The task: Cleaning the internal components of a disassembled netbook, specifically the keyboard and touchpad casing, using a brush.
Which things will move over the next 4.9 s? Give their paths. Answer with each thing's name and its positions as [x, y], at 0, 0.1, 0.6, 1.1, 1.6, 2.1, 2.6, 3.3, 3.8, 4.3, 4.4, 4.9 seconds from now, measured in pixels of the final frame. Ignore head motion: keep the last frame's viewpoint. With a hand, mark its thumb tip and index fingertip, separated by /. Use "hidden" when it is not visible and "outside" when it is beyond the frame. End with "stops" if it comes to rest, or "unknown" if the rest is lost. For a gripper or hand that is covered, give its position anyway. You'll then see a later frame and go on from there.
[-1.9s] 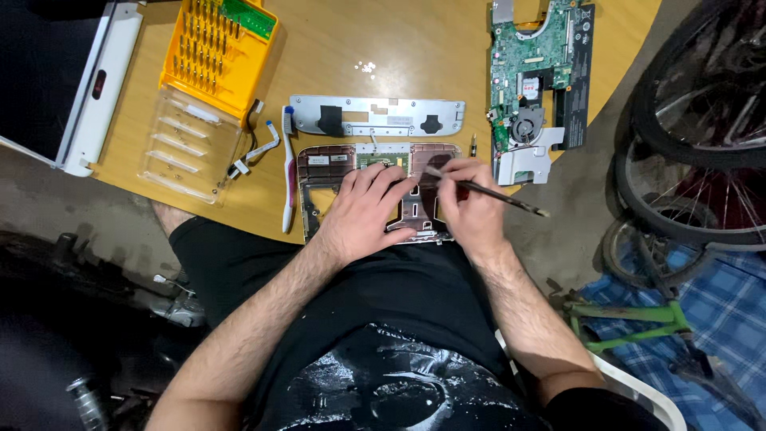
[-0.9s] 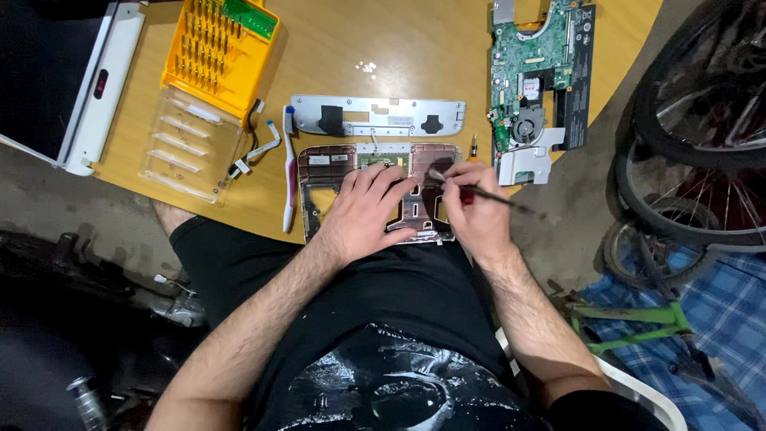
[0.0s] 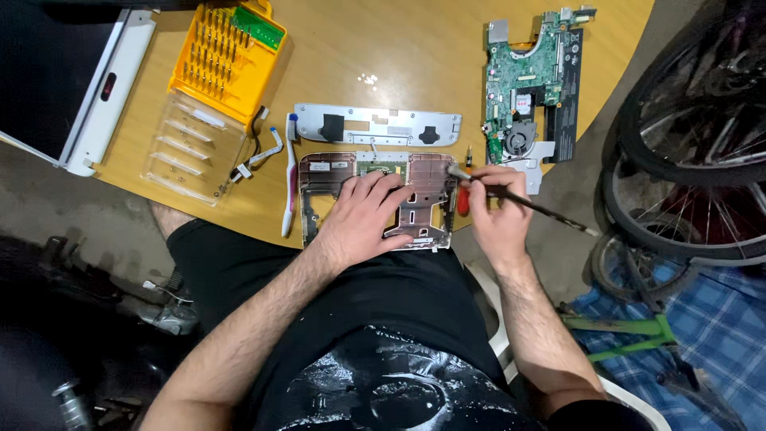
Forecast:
thin black paintbrush: [519, 200] [510, 198] [501, 197] [505, 196] [503, 193] [501, 198] [503, 197] [499, 205] [492, 197] [491, 194] [494, 191] [513, 202]
right hand: [477, 182]/[483, 181] [469, 180]/[476, 179] [467, 174]/[471, 174] [464, 177]/[469, 176] [458, 181]/[466, 180] [454, 186]/[462, 184] [466, 185]/[471, 182] [466, 180]/[469, 180] [457, 179]/[461, 182] [454, 179]/[458, 176] [458, 172]/[463, 171] [476, 186]/[480, 185]

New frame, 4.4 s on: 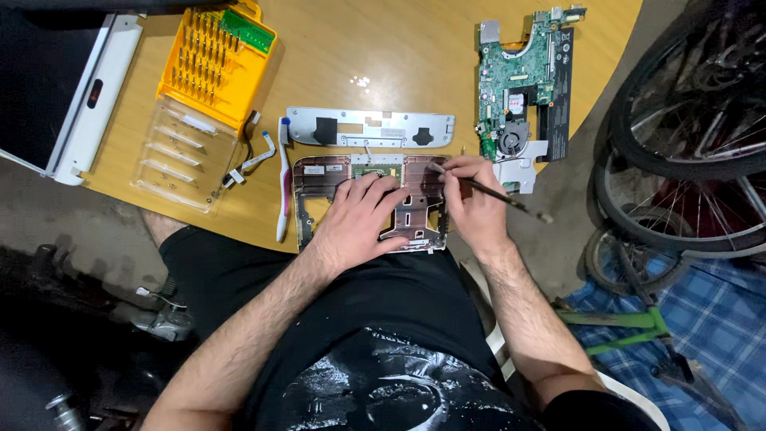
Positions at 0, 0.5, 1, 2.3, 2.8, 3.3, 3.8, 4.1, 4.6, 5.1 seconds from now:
thin black paintbrush: [488, 192] [508, 202] [506, 204] [503, 211] [499, 196] [491, 201] [490, 193] [477, 202] [486, 202] [484, 194]
right hand: [452, 173]/[457, 172] [471, 186]/[474, 185] [469, 186]/[471, 184] [470, 187]/[473, 190] [471, 174]/[473, 176] [461, 170]/[465, 173] [464, 171]/[464, 171] [452, 175]/[450, 175] [456, 172]/[457, 175] [448, 172]/[451, 171]

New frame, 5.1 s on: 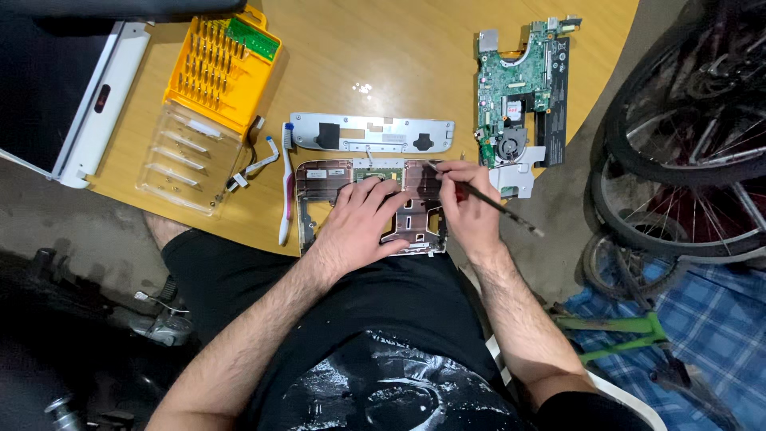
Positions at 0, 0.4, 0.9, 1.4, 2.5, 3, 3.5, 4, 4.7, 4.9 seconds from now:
thin black paintbrush: [483, 199] [521, 201] [505, 243] [505, 236] [491, 245] [491, 252] [501, 264] [491, 289] stops
left hand: [404, 245]/[406, 195] [403, 246]/[406, 196] [397, 246]/[403, 197] [392, 240]/[397, 195] stops
right hand: [448, 177]/[451, 176] [475, 182]/[479, 181] [467, 218]/[473, 219] [470, 212]/[474, 217] [458, 223]/[461, 226] [462, 235]/[465, 239] [464, 245]/[468, 250] [456, 253]/[456, 259] [459, 256]/[461, 263] [462, 254]/[463, 260]

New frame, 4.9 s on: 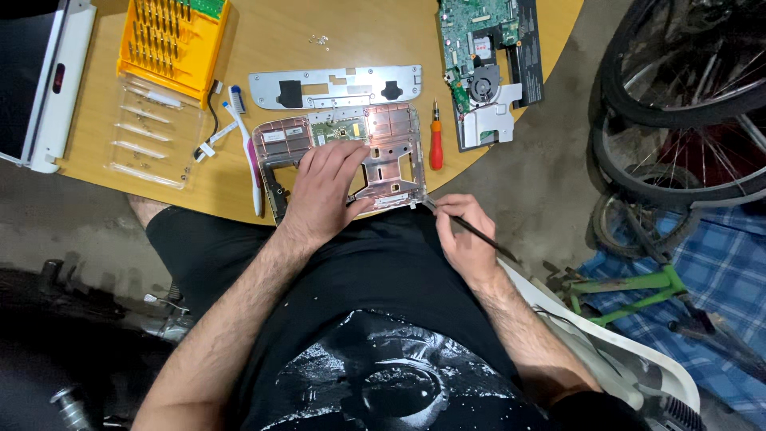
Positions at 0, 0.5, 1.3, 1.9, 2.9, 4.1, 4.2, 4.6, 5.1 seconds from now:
thin black paintbrush: [478, 233] [481, 231] [466, 225] [458, 225] [466, 233] [463, 241] [450, 241] [421, 238] [416, 236]
left hand: [367, 205]/[368, 148] [367, 206]/[367, 149] [370, 205]/[368, 150] [370, 206]/[368, 151] [371, 207]/[368, 150] [371, 206]/[365, 150] [361, 205]/[357, 151] [341, 208]/[327, 158] [341, 207]/[328, 157]
right hand: [442, 206]/[443, 212] [436, 208]/[439, 213] [426, 207]/[430, 211] [409, 209]/[415, 211] [430, 218]/[434, 221] [418, 222]/[428, 227] [407, 223]/[416, 224] [382, 221]/[386, 220] [376, 222]/[380, 227]

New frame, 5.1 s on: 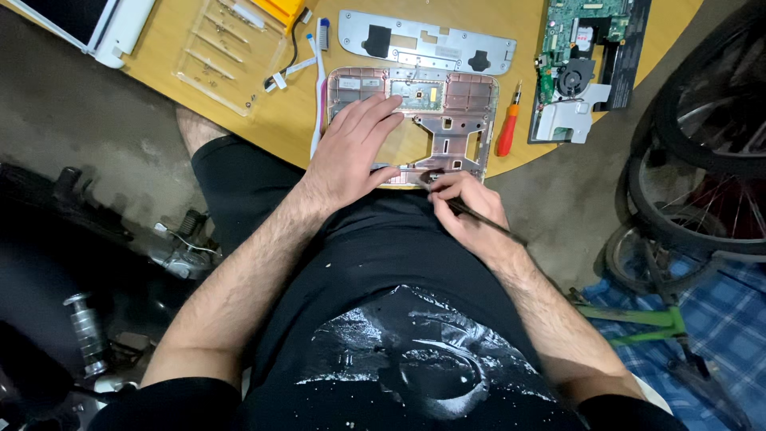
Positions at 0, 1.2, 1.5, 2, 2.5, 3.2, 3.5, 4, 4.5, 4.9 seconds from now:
thin black paintbrush: [475, 215] [476, 226] [483, 227] [511, 228] [511, 228] [480, 232] [464, 217] [471, 216] stops
left hand: [399, 170]/[403, 114] [398, 173]/[403, 115] [398, 175]/[403, 115] [399, 173]/[402, 116] [400, 172]/[403, 117] [398, 172]/[401, 115] [396, 172]/[401, 115] [395, 173]/[399, 115] [397, 171]/[402, 115] [368, 172]/[368, 153]
right hand: [436, 193]/[441, 198] [441, 194]/[437, 199] [446, 193]/[446, 199] [479, 186]/[478, 194] [474, 192]/[479, 201] [443, 199]/[448, 205] [430, 195]/[435, 200] [431, 188]/[437, 192] [438, 194]/[442, 200] [427, 193]/[433, 197]

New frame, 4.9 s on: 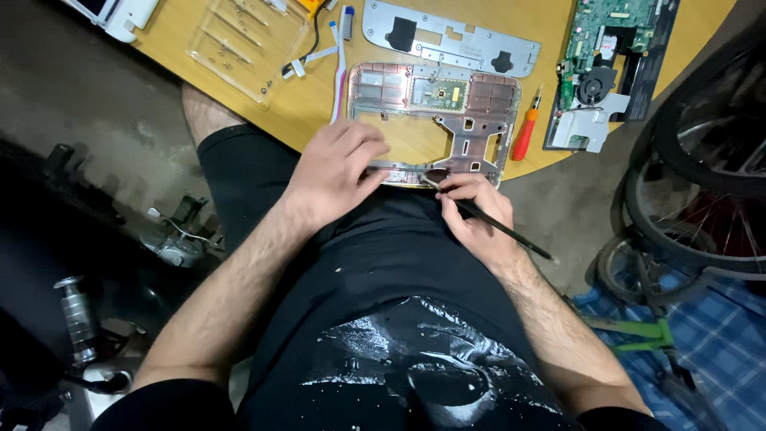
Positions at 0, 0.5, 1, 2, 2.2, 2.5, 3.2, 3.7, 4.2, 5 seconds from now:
thin black paintbrush: [491, 221] [476, 213] [482, 217] [477, 223] [475, 223] [462, 223] [461, 208] [444, 204] [429, 191] [413, 211]
left hand: [384, 168]/[386, 148] [380, 176]/[375, 161] [380, 179]/[373, 162] [378, 180]/[370, 166] [379, 180]/[372, 166] [377, 181]/[370, 165] [374, 184]/[370, 165] [375, 184]/[371, 162] [357, 184]/[358, 155] [346, 184]/[356, 156]
right hand: [444, 193]/[451, 197] [431, 190]/[434, 196] [439, 191]/[441, 197] [438, 198]/[442, 204] [431, 197]/[436, 202] [423, 196]/[427, 203] [422, 184]/[427, 190] [395, 187]/[401, 188] [396, 186]/[406, 183] [376, 200]/[377, 202]

